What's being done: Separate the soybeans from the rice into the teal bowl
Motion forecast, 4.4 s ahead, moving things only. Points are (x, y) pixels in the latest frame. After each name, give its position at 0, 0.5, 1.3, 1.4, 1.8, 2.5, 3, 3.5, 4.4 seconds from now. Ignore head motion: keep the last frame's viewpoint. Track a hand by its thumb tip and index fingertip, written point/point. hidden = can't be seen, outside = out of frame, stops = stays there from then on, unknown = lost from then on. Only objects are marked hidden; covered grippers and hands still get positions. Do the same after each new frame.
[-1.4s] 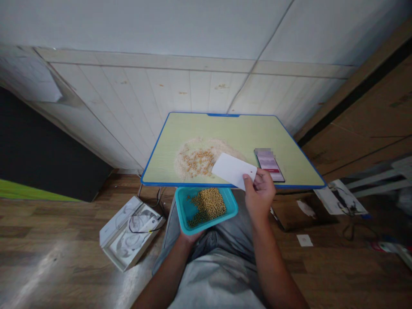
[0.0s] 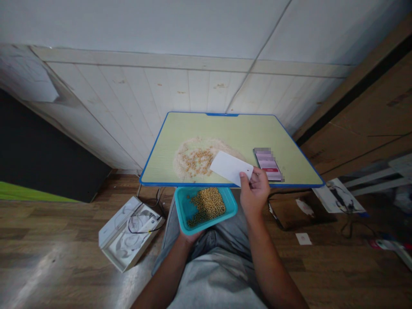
white plastic card: (231, 168) (229, 170) (225, 173) (223, 173) (222, 176) (222, 172) (220, 173) (241, 162) (231, 165)
right hand: (241, 172)/(246, 170) (240, 172)/(245, 170) (235, 174)/(239, 173) (234, 174)/(238, 174) (234, 176)/(238, 175) (232, 174)/(236, 174) (230, 175)/(234, 175) (250, 165)/(257, 165) (241, 167)/(246, 166)

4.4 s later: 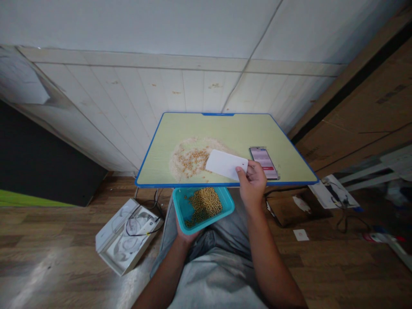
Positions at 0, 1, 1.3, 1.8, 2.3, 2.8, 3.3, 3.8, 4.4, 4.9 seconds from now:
white plastic card: (227, 165) (216, 171) (215, 173) (244, 163) (240, 167) (233, 174) (236, 161) (230, 161) stops
right hand: (236, 167)/(242, 165) (225, 170)/(230, 169) (225, 171)/(229, 170) (252, 165)/(259, 166) (251, 168)/(256, 169) (245, 172)/(250, 172) (245, 164)/(251, 164) (240, 162)/(246, 161) stops

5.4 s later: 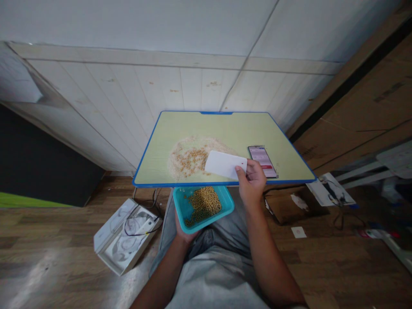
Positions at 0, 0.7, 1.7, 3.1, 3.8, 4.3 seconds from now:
white plastic card: (226, 165) (220, 169) (219, 170) (221, 159) stops
right hand: (236, 166)/(241, 164) (230, 168)/(234, 167) (230, 170)/(234, 169) (230, 160)/(235, 158) (230, 163)/(234, 161) (233, 163)/(237, 162)

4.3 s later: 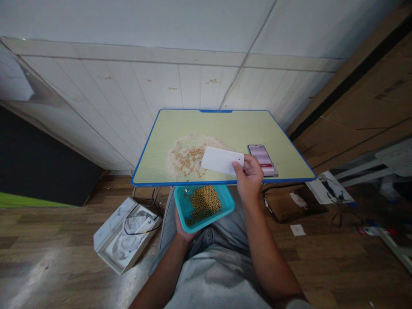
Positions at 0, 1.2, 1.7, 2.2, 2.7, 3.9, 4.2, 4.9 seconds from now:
white plastic card: (222, 160) (216, 169) (214, 171) (213, 170) (212, 169) (203, 173) (202, 176) (202, 170)
left hand: (186, 196)/(198, 192) (187, 195)/(199, 189) (187, 194)/(200, 188) (185, 195)/(197, 189) (180, 197)/(191, 190) stops
right hand: (233, 162)/(237, 160) (227, 169)/(230, 168) (224, 171)/(228, 169) (224, 169)/(227, 169) (222, 169)/(225, 169) (209, 173)/(216, 172) stops

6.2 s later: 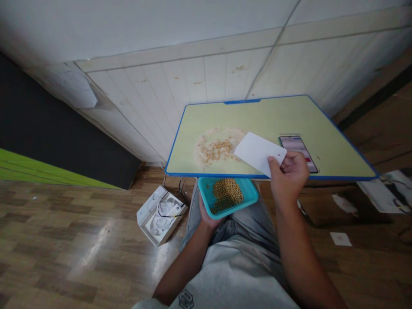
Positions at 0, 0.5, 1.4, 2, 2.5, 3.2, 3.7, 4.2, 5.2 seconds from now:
white plastic card: (259, 154) (262, 143) (245, 136) (245, 143) (247, 147) (247, 151) (251, 152) (251, 154) (256, 158)
right hand: (267, 154)/(279, 156) (271, 147)/(280, 145) (255, 136)/(257, 132) (256, 143)/(259, 140) (257, 148)/(260, 145) (259, 151)/(262, 149) (262, 151)/(264, 149) (263, 152)/(266, 150) (268, 156)/(272, 152)

